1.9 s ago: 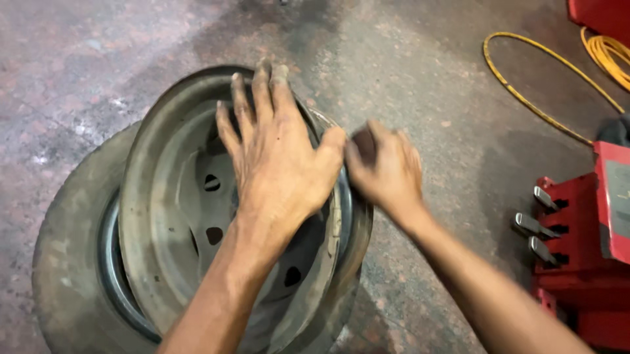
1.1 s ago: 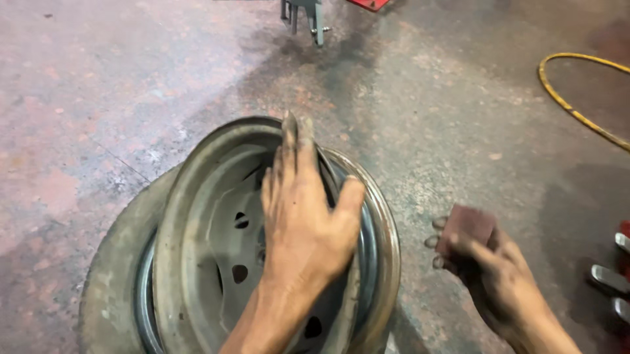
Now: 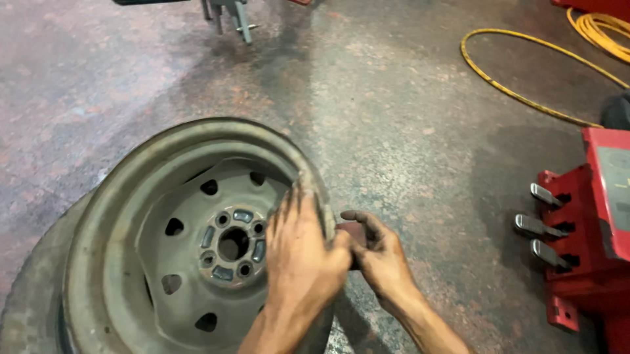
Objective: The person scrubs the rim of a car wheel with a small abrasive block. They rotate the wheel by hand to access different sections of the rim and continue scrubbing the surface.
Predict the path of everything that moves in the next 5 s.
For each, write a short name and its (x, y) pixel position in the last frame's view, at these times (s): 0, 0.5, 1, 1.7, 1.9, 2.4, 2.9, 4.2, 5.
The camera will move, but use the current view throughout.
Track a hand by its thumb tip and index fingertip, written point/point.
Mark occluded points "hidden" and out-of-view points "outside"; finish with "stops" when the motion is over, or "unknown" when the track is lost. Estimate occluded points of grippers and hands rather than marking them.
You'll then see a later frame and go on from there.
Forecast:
steel wheel rim: (205, 246) (204, 269) (181, 274) (168, 283) (165, 281) (163, 271) (166, 285) (208, 271) (202, 258)
small reddish-brown abrasive block: (350, 239) (331, 243) (303, 180) (288, 168) (320, 214) (320, 215) (300, 175) (343, 257) (333, 247)
left hand: (338, 234)/(298, 173) (285, 241)/(259, 165) (262, 242)/(246, 190) (255, 258)/(237, 204) (254, 252)/(236, 200) (259, 257)/(241, 203) (259, 253)/(241, 200) (104, 335)/(74, 256) (102, 309)/(77, 237)
right hand: (342, 237)/(343, 217) (314, 241)/(322, 238) (295, 187)/(304, 176) (278, 174)/(282, 159) (296, 212)/(302, 198) (297, 218)/(303, 209) (289, 181)/(295, 160) (318, 258)/(325, 247) (313, 247)/(322, 240)

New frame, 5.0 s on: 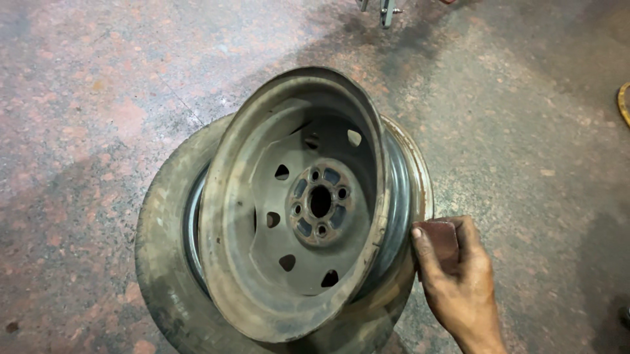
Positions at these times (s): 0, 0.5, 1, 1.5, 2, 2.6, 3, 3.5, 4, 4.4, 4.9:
steel wheel rim: (311, 204) (315, 202) (316, 199) (320, 218) (307, 213) (319, 197) (322, 207) (308, 200) (306, 204) stops
small reddish-brown abrasive block: (438, 243) (440, 160) (442, 185) (425, 226) (407, 169) (423, 257) (416, 139) (392, 117) (417, 173) (421, 162) (381, 106)
left hand: (291, 200)/(282, 137) (298, 177)/(288, 132) (438, 215)/(423, 195) (400, 261)/(392, 238) (399, 264)/(397, 241) (370, 286)/(393, 198) (353, 159)/(296, 92) (353, 179)/(301, 99) (358, 181)/(308, 99) (354, 176)/(307, 101) (357, 183)/(314, 106)
right hand: (418, 235)/(428, 233) (428, 163)/(439, 156) (435, 192)/(440, 177) (411, 195)/(418, 191) (393, 177)/(404, 172) (409, 251)/(418, 249) (397, 128)/(408, 123) (379, 120)/(395, 92) (399, 153)/(412, 124) (401, 160)/(416, 146) (372, 116)/(391, 100)

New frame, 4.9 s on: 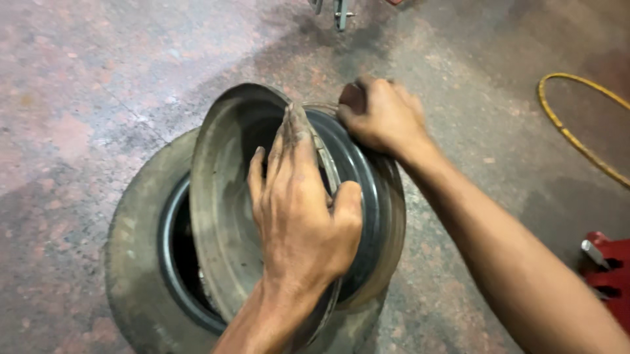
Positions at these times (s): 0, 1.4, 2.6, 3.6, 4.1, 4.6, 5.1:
steel wheel rim: (295, 214) (297, 194) (303, 210) (302, 201) (308, 211) (299, 209) (310, 208)
small reddish-brown abrasive block: (351, 99) (384, 112) (375, 116) (412, 140) (377, 103) (422, 165) (407, 131)
left hand: (345, 185)/(292, 108) (358, 175)/(304, 95) (326, 145)/(308, 153) (359, 147)/(328, 143) (362, 161)/(328, 95) (368, 171)/(338, 107) (374, 176)/(331, 102)
right hand: (344, 110)/(360, 93) (370, 123)/(382, 111) (370, 127)/(378, 98) (392, 140)/(410, 131) (363, 114)/(376, 102) (399, 158)/(405, 130) (387, 147)/(389, 125)

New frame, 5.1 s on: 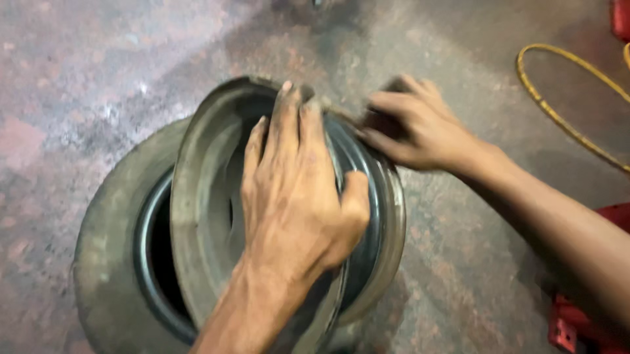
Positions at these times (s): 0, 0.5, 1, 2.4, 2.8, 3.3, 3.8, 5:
steel wheel rim: (285, 216) (275, 220) (285, 213) (288, 213) (285, 201) (283, 204) (296, 212) (292, 194)
small reddish-brown abrasive block: (382, 123) (356, 111) (403, 176) (360, 100) (396, 124) (418, 182) (379, 119) (463, 181)
left hand: (352, 178)/(300, 98) (368, 173)/(316, 100) (357, 174)/(311, 98) (368, 174)/(316, 93) (380, 174)/(333, 94) (384, 171)/(340, 96) (372, 173)/(334, 100) (352, 197)/(312, 171)
right hand: (362, 141)/(363, 118) (342, 124)/(345, 112) (383, 162)/(392, 142) (349, 111)/(359, 99) (379, 142)/(391, 122) (395, 180)/(411, 158) (361, 130)/(372, 119) (457, 205)/(445, 155)

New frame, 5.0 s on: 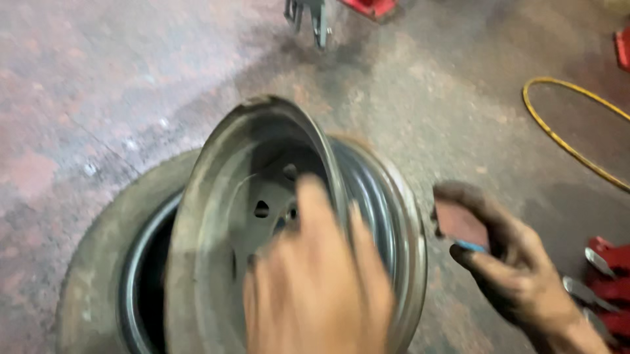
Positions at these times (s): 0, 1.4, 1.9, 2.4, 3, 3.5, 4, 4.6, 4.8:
steel wheel rim: (293, 236) (310, 266) (309, 257) (311, 260) (294, 265) (298, 273) (302, 268) (305, 266) (307, 262)
small reddish-brown abrasive block: (461, 224) (392, 152) (395, 153) (405, 178) (406, 193) (363, 155) (347, 171) (375, 231) (358, 170)
left hand: (350, 240)/(313, 213) (378, 202)/(324, 132) (376, 202)/(322, 134) (358, 201)/(309, 139) (363, 209)/(314, 140) (357, 210)/(307, 144) (314, 189)/(278, 146) (316, 188)/(283, 147) (323, 195)/(287, 150)
right hand: (456, 249)/(443, 198) (385, 167)/(393, 145) (382, 165)/(390, 144) (392, 185)/(401, 175) (389, 200)/(398, 185) (353, 165)/(362, 153) (347, 189)/(341, 164) (368, 245)/(367, 209) (357, 176)/(354, 156)

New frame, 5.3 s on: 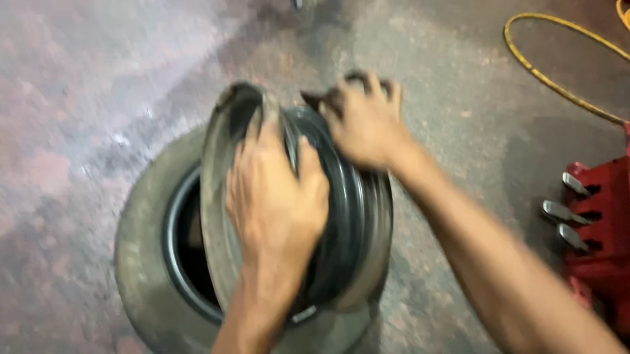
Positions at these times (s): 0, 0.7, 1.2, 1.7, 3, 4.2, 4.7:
steel wheel rim: (295, 205) (292, 195) (298, 208) (303, 210) (305, 189) (287, 170) (284, 181)
small reddish-brown abrasive block: (318, 102) (370, 154) (335, 116) (350, 127) (374, 211) (364, 167) (356, 150)
left hand: (307, 140)/(268, 102) (314, 194)/(288, 198) (316, 166)/(293, 162) (320, 159)/(278, 99) (318, 188)/(287, 131) (322, 192)/(294, 171) (318, 121)/(297, 132)
right hand: (331, 116)/(327, 103) (364, 172)/(362, 142) (336, 124)/(329, 107) (352, 139)/(350, 124) (369, 215)/(373, 181) (364, 168)/(361, 140) (356, 151)/(356, 120)

